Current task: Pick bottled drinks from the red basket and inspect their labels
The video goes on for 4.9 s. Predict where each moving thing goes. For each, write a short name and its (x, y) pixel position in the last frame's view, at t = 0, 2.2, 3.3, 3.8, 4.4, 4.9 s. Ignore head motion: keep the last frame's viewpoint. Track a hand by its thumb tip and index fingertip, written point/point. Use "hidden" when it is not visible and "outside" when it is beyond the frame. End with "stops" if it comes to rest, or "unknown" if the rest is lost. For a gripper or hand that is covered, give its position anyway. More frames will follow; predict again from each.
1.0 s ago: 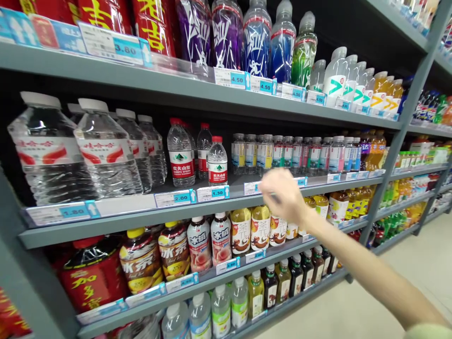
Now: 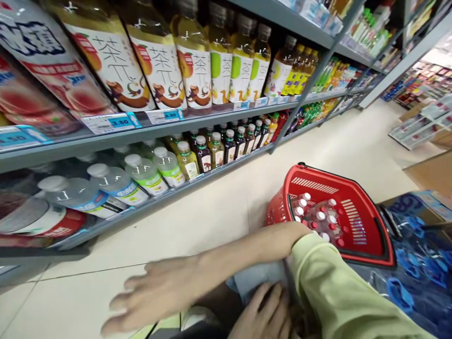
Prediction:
clear soda water bottle with yellow and blue label: hidden hidden (159, 260) (158, 252) (142, 277) (148, 269)
left hand: (291, 330)/(291, 312) (192, 271)/(196, 256) (224, 295)/(209, 261) (206, 290)/(194, 262) (195, 309)/(178, 276) (197, 306)/(186, 273)

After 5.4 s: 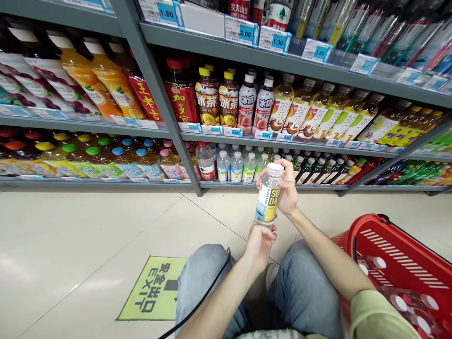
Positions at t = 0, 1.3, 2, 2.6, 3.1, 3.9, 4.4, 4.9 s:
clear soda water bottle with yellow and blue label: (269, 196) (270, 196) (275, 196) (270, 201) (270, 201) (271, 201) (278, 197) (272, 210)
left hand: (274, 237)/(271, 218) (277, 236)/(268, 221) (276, 221)/(260, 214) (270, 227)/(256, 217) (270, 226)/(255, 217) (262, 231)/(253, 219) (266, 213)/(262, 209) (268, 229)/(284, 234)
right hand: (278, 181)/(277, 166) (281, 179)/(276, 166) (287, 162)/(274, 169) (279, 163)/(271, 172) (279, 163)/(271, 171) (293, 167)/(275, 174) (300, 156)/(285, 164) (273, 175)/(264, 175)

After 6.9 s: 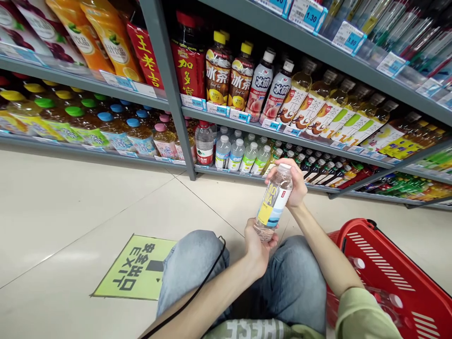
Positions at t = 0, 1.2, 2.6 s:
left hand: (261, 221)/(271, 221) (259, 218)/(265, 219) (258, 207)/(262, 208)
right hand: (291, 167)/(278, 165) (301, 173)/(284, 168) (324, 170)/(290, 169)

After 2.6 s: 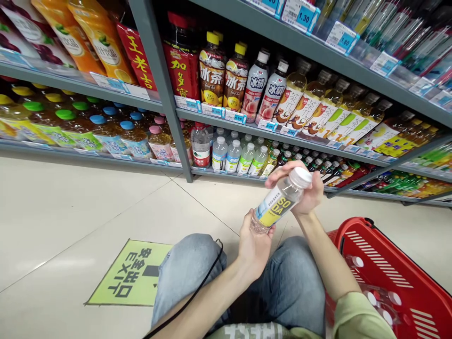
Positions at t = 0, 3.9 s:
clear soda water bottle with yellow and blue label: (279, 201) outside

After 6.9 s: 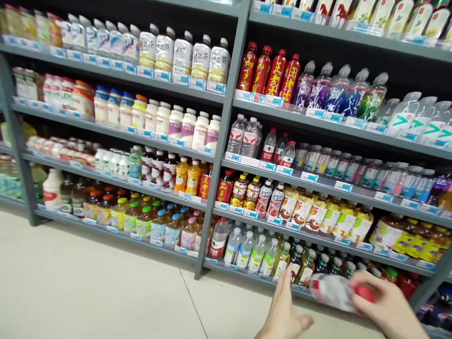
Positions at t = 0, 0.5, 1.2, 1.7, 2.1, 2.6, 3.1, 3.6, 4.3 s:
small water bottle with red cap and red-white label: (338, 292) (263, 269) (274, 282) (271, 281) stops
left hand: (310, 332)/(289, 269) (270, 289)/(262, 267) (273, 282)/(272, 268) (269, 280)/(265, 265) (269, 278)/(268, 267) stops
right hand: (350, 303)/(353, 297) (267, 256)/(261, 252) (279, 256)/(269, 262) (271, 257)/(266, 263) (272, 256)/(265, 260) stops

